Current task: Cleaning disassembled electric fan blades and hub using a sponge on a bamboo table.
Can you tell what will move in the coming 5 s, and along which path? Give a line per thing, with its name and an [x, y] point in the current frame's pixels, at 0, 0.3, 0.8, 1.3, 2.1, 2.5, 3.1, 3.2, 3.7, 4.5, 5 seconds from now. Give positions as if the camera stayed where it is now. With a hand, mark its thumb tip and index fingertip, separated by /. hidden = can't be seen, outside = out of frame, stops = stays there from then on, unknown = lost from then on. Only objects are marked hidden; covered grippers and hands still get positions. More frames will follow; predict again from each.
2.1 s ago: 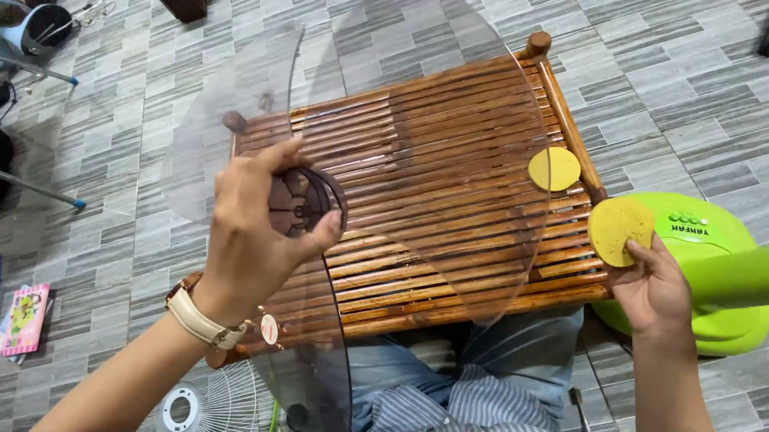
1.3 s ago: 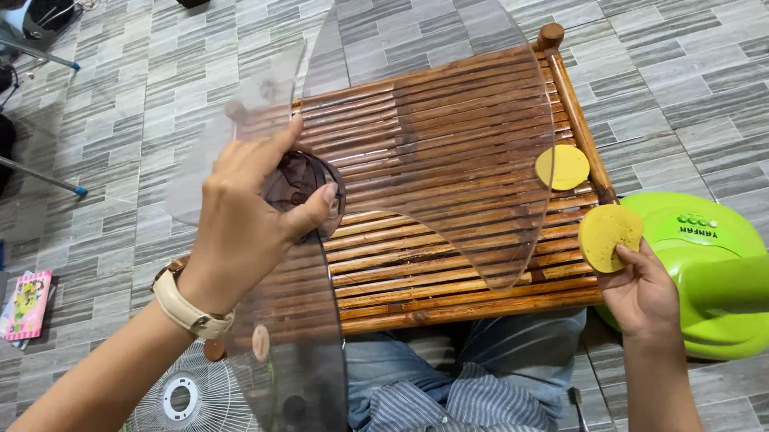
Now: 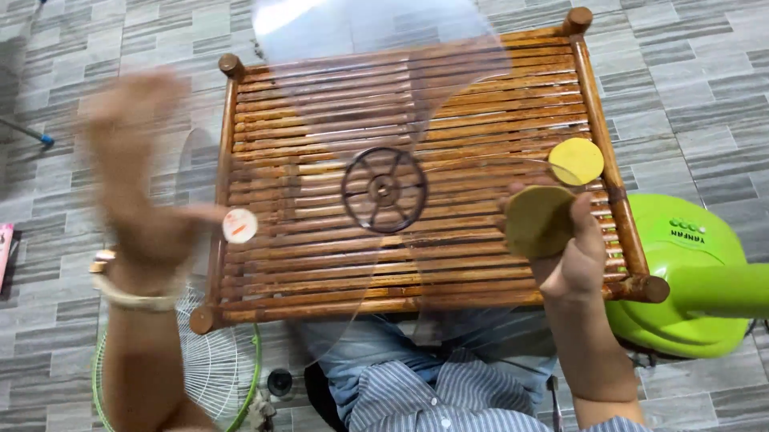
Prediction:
translucent three-blade fan propeller: [383, 190] [399, 186] [394, 183] [324, 177] [319, 219] [290, 218] [266, 153] [266, 151] [285, 148] [435, 200] [360, 180]
round yellow sponge: [540, 221] [544, 220] [524, 216] [539, 187] [438, 216] [381, 338] [441, 371] [438, 378] [455, 351] [456, 344] [530, 321]
left hand: [239, 220]/[190, 90] [235, 178]/[253, 159] [414, 281]/[388, 173] [356, 189]/[308, 158] [351, 230]/[306, 168] [317, 227]/[283, 172] [229, 151]/[232, 144] [242, 157]/[242, 150] [231, 162]/[295, 124] [363, 198]/[481, 191] [335, 185]/[376, 157]
right hand: [590, 197]/[538, 182] [594, 197]/[543, 178] [563, 185]/[528, 178] [580, 184]/[562, 159] [418, 244]/[420, 208] [376, 374]/[366, 341] [459, 362]/[434, 367] [454, 368]/[430, 368] [475, 340]/[456, 347] [476, 332]/[457, 337] [554, 314]/[541, 329]

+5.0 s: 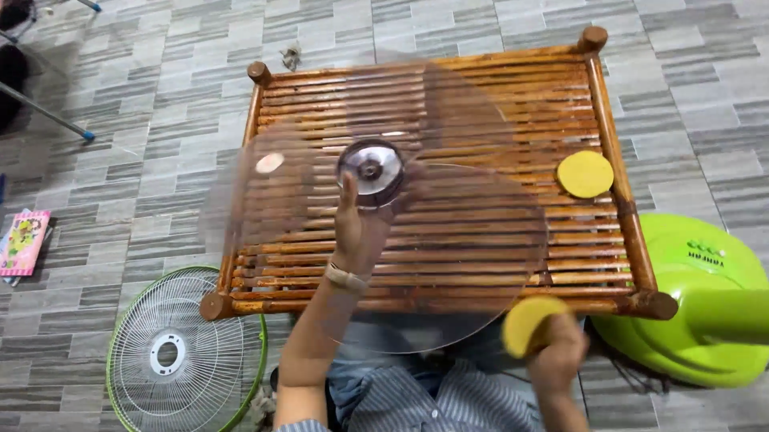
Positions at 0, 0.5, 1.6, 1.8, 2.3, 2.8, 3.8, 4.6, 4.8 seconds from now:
translucent three-blade fan propeller: [370, 172] [360, 224] [309, 217] [292, 219] [277, 271] [281, 283] [295, 270] [313, 265] [314, 265]
round yellow sponge: [533, 325] [492, 204] [414, 337] [485, 364] [516, 280] [448, 315] [472, 279] stops
left hand: [345, 175]/[388, 150] [385, 234]/[308, 204] [340, 230]/[269, 197] [317, 232]/[308, 179] [298, 281]/[262, 232] [312, 289]/[258, 245] [314, 284]/[287, 229] [334, 278]/[312, 240] [338, 279]/[312, 239]
right hand: [559, 320]/[544, 335] [499, 217]/[513, 179] [427, 358]/[411, 353] [503, 368]/[478, 354] [547, 298]/[531, 274] [467, 331]/[457, 309] [453, 302]/[464, 273] [463, 283]/[476, 263] [457, 285]/[479, 275]

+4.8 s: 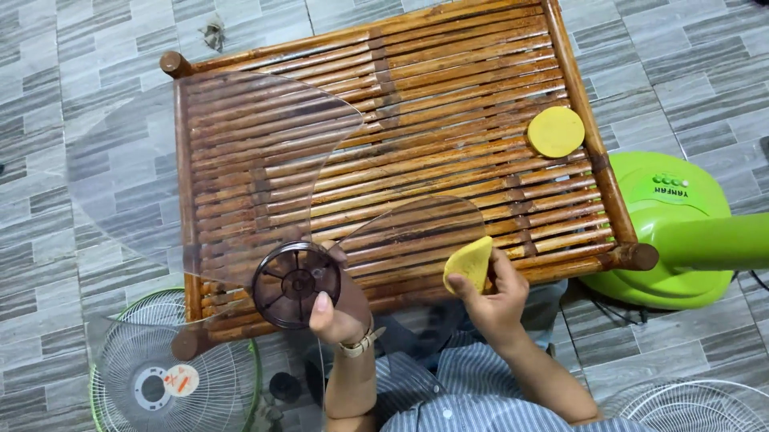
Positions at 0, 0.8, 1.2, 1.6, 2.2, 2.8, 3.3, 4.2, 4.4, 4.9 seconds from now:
translucent three-blade fan propeller: [297, 284] [335, 274] [322, 276] [320, 274] [348, 274] [358, 256] [355, 232] [386, 196] stops
round yellow sponge: [469, 265] [492, 251] [508, 248] [477, 270] [503, 269] [488, 266] [516, 271] [530, 114] [526, 120] [521, 118]
left hand: [325, 294]/[289, 256] [370, 277]/[367, 263] [351, 289]/[339, 253] [347, 288]/[317, 249] [374, 293]/[374, 281] [369, 274]/[326, 230] [360, 256]/[344, 197] [376, 214]/[391, 171] [377, 218]/[398, 181] [377, 209]/[396, 198]
right hand: [449, 273]/[470, 257] [454, 268]/[484, 219] [506, 258]/[519, 213] [467, 283]/[498, 230] [506, 259]/[499, 250] [488, 258]/[476, 249] [515, 270]/[509, 271] [528, 108]/[530, 89] [527, 109]/[526, 94] [515, 105]/[517, 94]

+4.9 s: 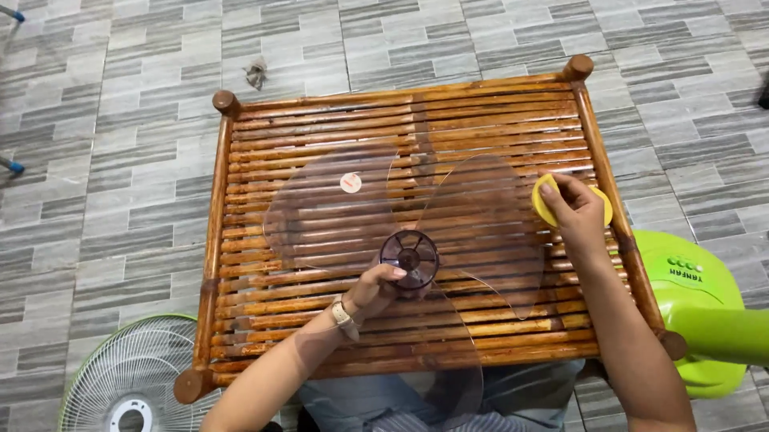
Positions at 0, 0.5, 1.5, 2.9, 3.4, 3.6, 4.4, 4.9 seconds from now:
translucent three-blade fan propeller: [408, 259] [407, 257] [406, 269] [383, 266] [385, 273] [388, 272] [388, 270] [383, 269]
round yellow sponge: [547, 199] [548, 191] [504, 199] [384, 255] [379, 263] [377, 264] [380, 256] [390, 249]
left hand: [400, 273]/[419, 262] [398, 269]/[420, 260] [397, 262]/[423, 258] [366, 261]/[386, 248] [374, 264]/[403, 264] [370, 263]/[403, 266] [384, 277]/[400, 251] [377, 271]/[389, 241]
right hand: [542, 187]/[545, 176] [548, 181]/[550, 172] [496, 204]/[507, 177] [389, 257]/[392, 254] [386, 274]/[385, 273] [385, 275]/[383, 273] [389, 256]/[385, 255] [402, 252]/[403, 248]

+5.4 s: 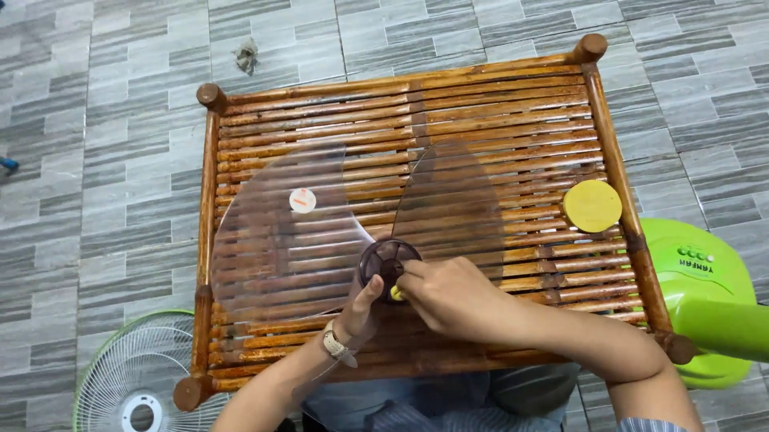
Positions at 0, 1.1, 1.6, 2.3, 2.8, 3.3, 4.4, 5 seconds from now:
translucent three-blade fan propeller: [390, 270] [387, 265] [398, 276] [387, 273] [384, 273] [384, 284] [379, 282] [383, 274]
round yellow sponge: [396, 292] [377, 276] [401, 248] [392, 301] [371, 284] [402, 309] [396, 266] [387, 281]
left hand: [381, 278]/[392, 236] [376, 282]/[385, 228] [378, 286]/[405, 259] [390, 297]/[383, 224] [386, 318]/[394, 232] [378, 318]/[385, 242] [364, 288]/[386, 263] [369, 287]/[389, 232]
right hand: [410, 291]/[412, 290] [386, 289]/[379, 287] [414, 254]/[413, 250] [405, 284]/[408, 286] [378, 288]/[374, 287] [406, 296]/[401, 294] [399, 258]/[404, 263] [389, 275]/[390, 277]

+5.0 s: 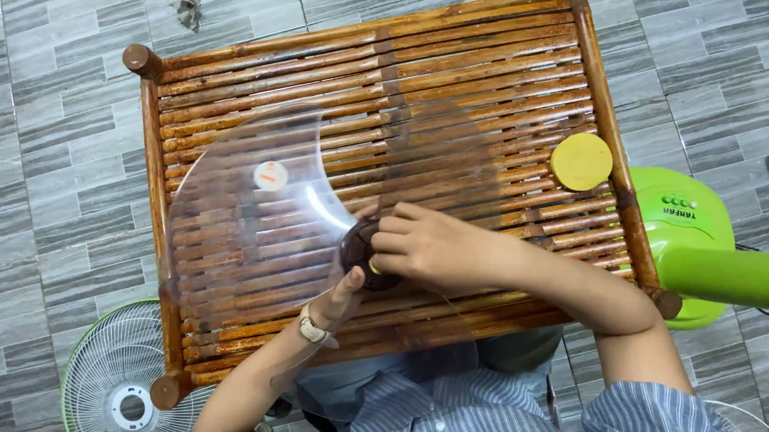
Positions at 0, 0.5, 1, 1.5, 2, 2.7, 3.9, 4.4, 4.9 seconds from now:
translucent three-blade fan propeller: [371, 253] [376, 253] [377, 249] [380, 255] [356, 259] [349, 256] [377, 271] [393, 291] [389, 288]
round yellow sponge: [375, 265] [359, 259] [403, 260] [382, 233] [367, 292] [420, 181] [473, 81] [406, 249] [416, 254]
left hand: [357, 271]/[374, 206] [367, 273]/[385, 212] [368, 273]/[385, 208] [380, 269]/[390, 215] [331, 291]/[355, 206] [306, 276]/[354, 207] [373, 301]/[384, 227] [387, 321]/[398, 242] [387, 321]/[401, 241]
right hand: [376, 260]/[378, 261] [360, 269]/[366, 265] [411, 257]/[411, 256] [387, 233]/[398, 242] [378, 293]/[376, 287] [422, 185]/[422, 173] [466, 81]/[472, 71] [417, 237]/[416, 232] [417, 252]/[425, 237]

